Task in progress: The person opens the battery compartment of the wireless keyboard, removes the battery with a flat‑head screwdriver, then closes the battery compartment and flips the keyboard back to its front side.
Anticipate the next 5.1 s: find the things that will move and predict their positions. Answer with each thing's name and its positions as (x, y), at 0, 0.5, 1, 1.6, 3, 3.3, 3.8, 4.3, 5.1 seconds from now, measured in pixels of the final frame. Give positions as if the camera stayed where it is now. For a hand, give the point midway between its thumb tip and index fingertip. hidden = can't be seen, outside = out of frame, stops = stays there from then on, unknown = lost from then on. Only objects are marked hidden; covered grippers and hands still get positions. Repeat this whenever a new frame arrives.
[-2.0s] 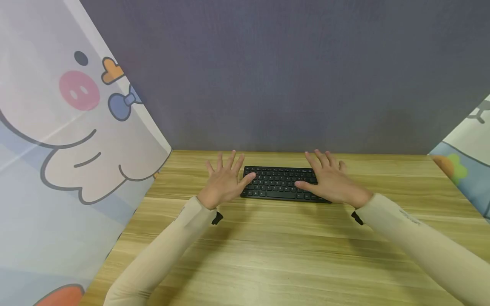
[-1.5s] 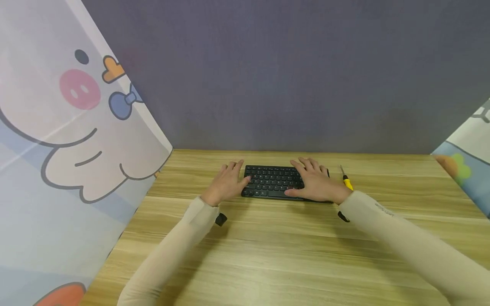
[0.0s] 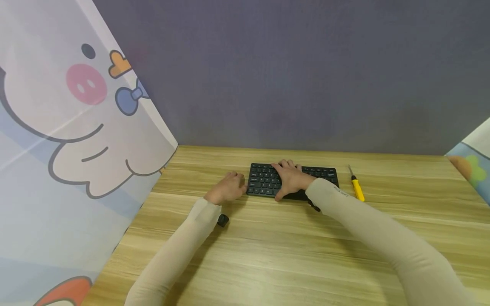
black wireless keyboard: (293, 182) (292, 178) (288, 172) (285, 168) (274, 156) (279, 157) (287, 157) (293, 156) (302, 153)
left hand: (244, 183) (243, 184) (244, 184) (247, 182) (273, 180) (278, 180) (285, 180) (288, 181) (290, 178)
right hand: (272, 183) (274, 176) (274, 167) (271, 160) (274, 146) (279, 146) (292, 146) (301, 140) (315, 126)

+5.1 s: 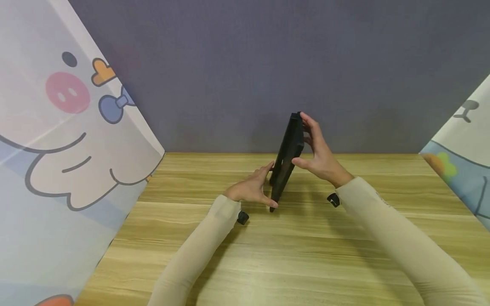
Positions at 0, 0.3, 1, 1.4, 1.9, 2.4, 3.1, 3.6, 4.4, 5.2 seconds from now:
black wireless keyboard: (286, 160) (285, 160) (281, 169) (280, 174) (279, 178) (280, 183) (277, 189) (279, 188) (279, 188) hidden
left hand: (277, 184) (270, 185) (254, 185) (252, 186) (251, 187) (253, 189) (251, 190) (253, 189) (243, 186) unknown
right hand: (298, 134) (300, 137) (312, 156) (313, 165) (313, 171) (314, 180) (311, 190) (312, 191) (304, 175) (304, 174)

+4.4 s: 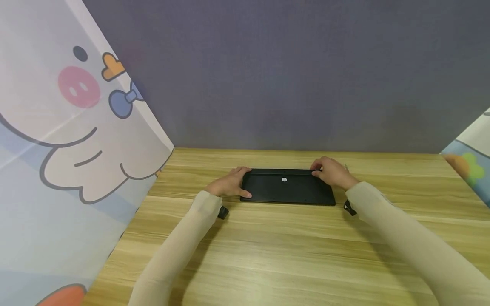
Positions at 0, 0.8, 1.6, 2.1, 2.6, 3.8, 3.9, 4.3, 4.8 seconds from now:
small black battery cover: hidden hidden hidden hidden (310, 171) (315, 162) stops
right hand: (314, 174) (314, 173) (314, 173) (315, 173) (315, 173) (320, 163) stops

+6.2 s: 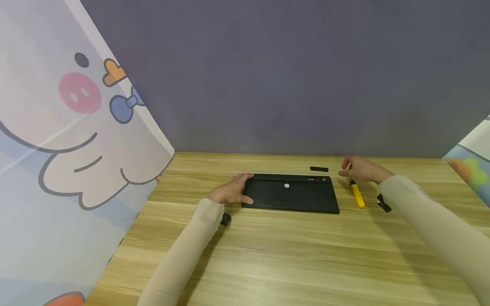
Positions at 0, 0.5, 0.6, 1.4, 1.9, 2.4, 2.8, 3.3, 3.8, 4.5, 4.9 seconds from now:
yellow-handled screwdriver: (355, 189) (355, 188) (354, 188) (355, 187) (354, 184) (348, 177) (342, 172) (344, 174) (329, 165) stops
right hand: (345, 174) (358, 193) (359, 196) (366, 199) (367, 195) (366, 187) (361, 176) (354, 162) (339, 154) (335, 154) (335, 155)

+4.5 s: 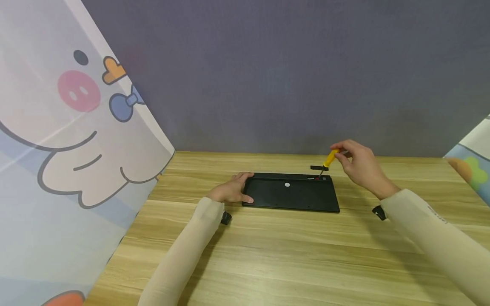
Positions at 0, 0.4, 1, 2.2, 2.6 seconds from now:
yellow-handled screwdriver: (328, 162) (328, 163) (329, 163) (342, 170) (343, 175)
right hand: (336, 153) (336, 154) (337, 154) (364, 166) (363, 174)

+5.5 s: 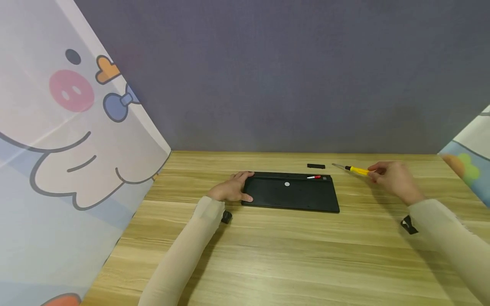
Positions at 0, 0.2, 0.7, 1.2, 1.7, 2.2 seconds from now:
yellow-handled screwdriver: (353, 169) (352, 171) (351, 177) (352, 181) (349, 174) (349, 174)
right hand: (374, 175) (369, 180) (362, 187) (362, 188) (354, 179) (334, 189)

